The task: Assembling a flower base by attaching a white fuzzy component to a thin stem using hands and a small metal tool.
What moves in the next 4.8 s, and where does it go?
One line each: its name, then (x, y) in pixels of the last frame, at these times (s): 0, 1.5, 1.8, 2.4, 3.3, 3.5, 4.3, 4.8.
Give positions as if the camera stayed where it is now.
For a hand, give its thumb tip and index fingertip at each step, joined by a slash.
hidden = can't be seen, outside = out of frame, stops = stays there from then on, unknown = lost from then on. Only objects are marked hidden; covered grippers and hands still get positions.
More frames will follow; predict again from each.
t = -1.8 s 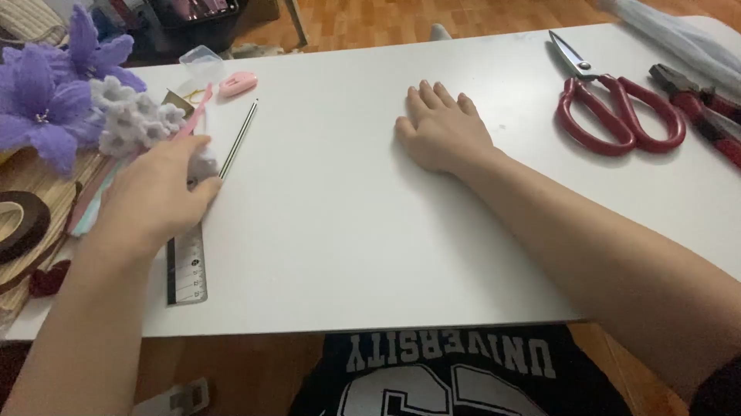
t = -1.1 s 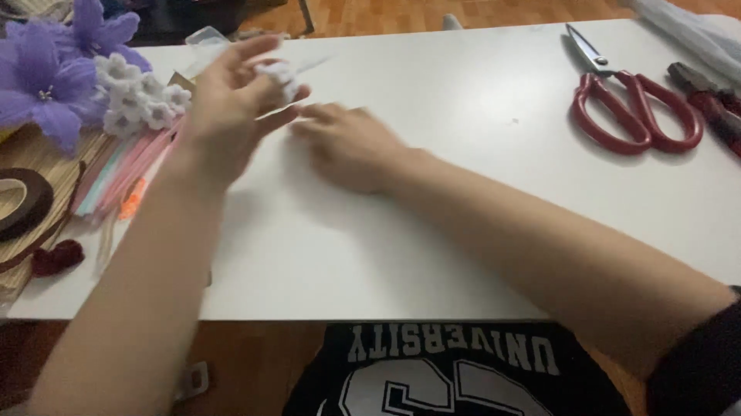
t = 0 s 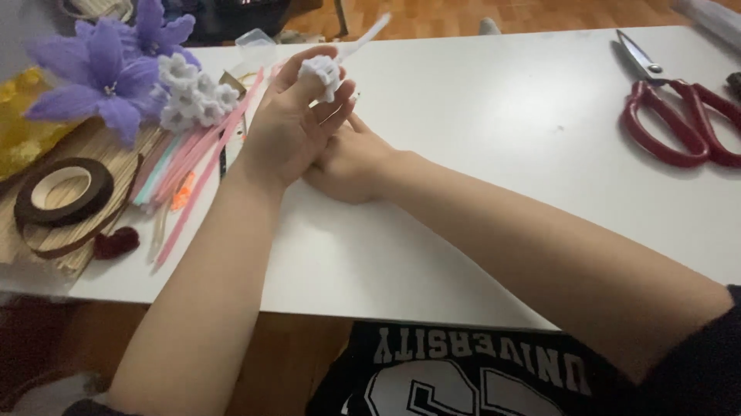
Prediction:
white fuzzy flower on a thin stem: (322, 76) (434, 87) (430, 59) (428, 51) (441, 105) (443, 109) (481, 89) (475, 82)
thin pointed metal tool: (353, 99) (532, 128) (439, 168) (412, 168) (526, 113) stops
black and white ruler: (234, 144) (275, 178) (268, 175) (265, 181) (259, 192) stops
left hand: (323, 67)/(332, 55) (402, 64)/(441, 59) (400, 49)/(438, 55) (414, 47)/(431, 52) (438, 70)/(463, 91) (446, 71)/(471, 94) (473, 72)/(490, 67) (458, 72)/(476, 60)
right hand: (303, 162)/(295, 163) (457, 136)/(455, 140) (389, 192)/(367, 178) (360, 206)/(342, 190) (460, 103)/(464, 92) (460, 104)/(462, 98) (499, 77)/(492, 87) (498, 84)/(499, 91)

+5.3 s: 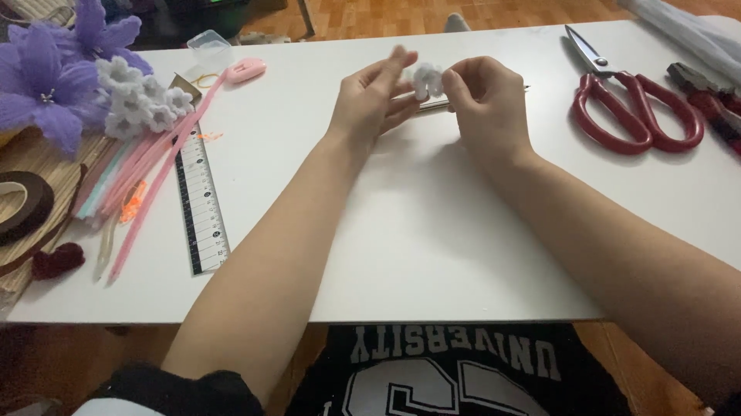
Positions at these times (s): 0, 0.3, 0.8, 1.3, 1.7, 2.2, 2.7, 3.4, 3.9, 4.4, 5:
white fuzzy flower on a thin stem: (427, 82) (435, 80) (432, 78) (430, 76) (409, 73) (385, 86) (409, 74) (424, 66) (426, 71) (433, 62) (427, 73)
thin pointed metal tool: (465, 98) (465, 98) (465, 98) (465, 98) (466, 107) (462, 77) (475, 93) (490, 84) (492, 84) (500, 81) (499, 85)
left hand: (404, 46)/(418, 57) (428, 67)/(429, 53) (435, 67)/(433, 66) (419, 54)/(430, 58) (392, 43)/(413, 45) (358, 40)/(412, 75) (403, 47)/(431, 64) (417, 37)/(430, 59) (423, 37)/(435, 63) (440, 55)/(441, 46) (433, 61)/(433, 73)
right hand: (451, 74)/(447, 85) (450, 71)/(443, 79) (443, 65)/(449, 73) (454, 59)/(448, 77) (454, 107)/(454, 109) (460, 74)/(438, 52) (449, 72)/(448, 68) (446, 62)/(446, 61) (438, 57)/(445, 61) (449, 44)/(449, 53) (445, 52)/(446, 66)

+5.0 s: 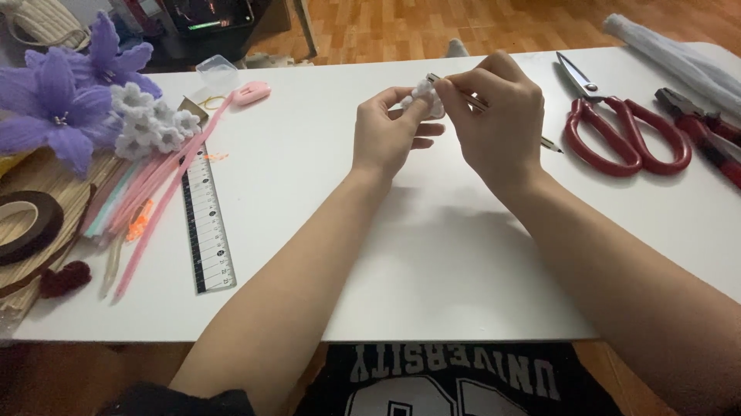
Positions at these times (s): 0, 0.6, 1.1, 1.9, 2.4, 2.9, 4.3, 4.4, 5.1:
thin pointed metal tool: (494, 113) (496, 114) (500, 112) (496, 115) (493, 117) (491, 118) (483, 114) (483, 115) (496, 135)
left hand: (432, 89)/(432, 99) (430, 95)/(435, 99) (425, 106)/(439, 102) (429, 91)/(438, 102) (432, 94)/(439, 101) (432, 92)/(442, 101) (433, 93)/(444, 103) (431, 93)/(444, 104) (412, 107)/(432, 109)
right hand: (443, 81)/(444, 94) (443, 80)/(448, 96) (447, 80)/(451, 97) (439, 85)/(446, 100) (443, 83)/(450, 99) (444, 82)/(451, 100) (441, 83)/(446, 99) (441, 83)/(444, 97) (455, 122)/(437, 121)

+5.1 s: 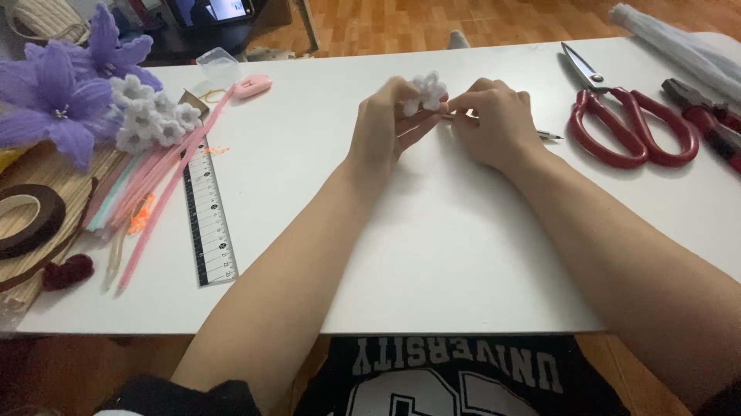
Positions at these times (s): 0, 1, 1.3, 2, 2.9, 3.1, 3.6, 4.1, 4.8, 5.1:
white fuzzy flower on a thin stem: (426, 92) (421, 103) (421, 112) (426, 105) (440, 107) stops
left hand: (415, 97)/(435, 99) (412, 90)/(434, 79) (426, 89)/(424, 117) (413, 82)/(437, 90) (444, 84)/(445, 76) (440, 82)/(443, 75) (438, 83)/(444, 76) (438, 84)/(444, 81) (439, 80)/(444, 75) (439, 83)/(444, 73)
right hand: (458, 113)/(441, 113) (435, 93)/(438, 96) (433, 99)/(430, 102) (442, 85)/(431, 90) (450, 88)/(447, 87) (447, 87)/(449, 91) (438, 85)/(450, 93) (433, 87)/(443, 98) (450, 84)/(456, 89) (451, 84)/(452, 89)

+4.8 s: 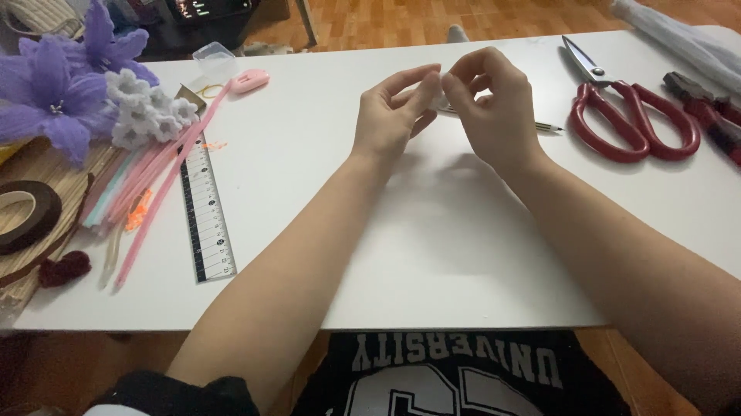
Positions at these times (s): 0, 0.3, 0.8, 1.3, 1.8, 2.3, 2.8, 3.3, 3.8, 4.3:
white fuzzy flower on a thin stem: (439, 97) (438, 98) (441, 99) (441, 84) (435, 84) (440, 89) (441, 91) (434, 78) (434, 101) (437, 104)
left hand: (437, 75)/(442, 69) (437, 77)/(442, 68) (440, 77)/(445, 72) (435, 71)/(439, 64) (424, 58)/(431, 72) (436, 74)/(441, 68) (438, 75)/(442, 71) (423, 64)/(431, 63) (437, 71)/(438, 75) (438, 77)/(446, 80)
right hand: (448, 79)/(454, 84) (449, 79)/(450, 83) (450, 78)/(453, 91) (449, 66)/(445, 72) (450, 71)/(458, 75) (453, 72)/(454, 81) (450, 78)/(450, 88) (449, 70)/(456, 81) (448, 85)/(449, 93) (441, 88)/(443, 99)

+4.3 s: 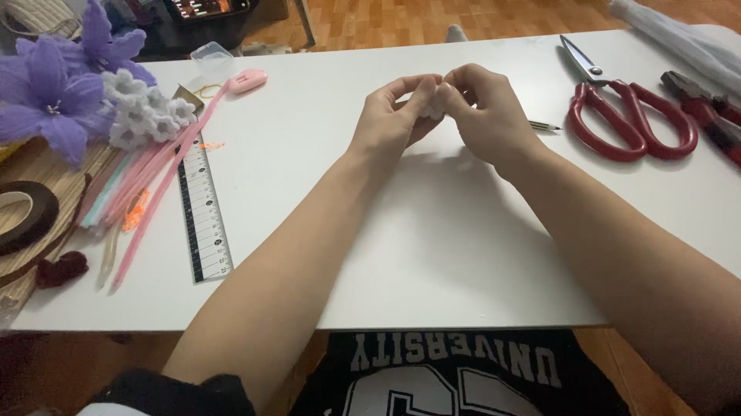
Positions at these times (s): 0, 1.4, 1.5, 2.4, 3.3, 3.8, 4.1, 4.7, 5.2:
white fuzzy flower on a thin stem: (434, 105) (442, 111) (442, 111) (440, 93) (438, 105) (431, 90) (427, 102) (436, 111) (436, 111)
left hand: (435, 78)/(443, 81) (445, 87)/(443, 90) (445, 87)/(442, 89) (435, 71)/(437, 76) (437, 74)/(446, 100) (419, 69)/(428, 81) (420, 64)/(436, 79) (439, 84)/(447, 94) (438, 82)/(447, 96)
right hand: (438, 88)/(440, 100) (452, 89)/(447, 102) (450, 90)/(451, 105) (452, 80)/(451, 89) (446, 87)/(444, 110) (453, 79)/(457, 87) (446, 92)/(450, 99) (449, 96)/(449, 110) (439, 94)/(452, 114)

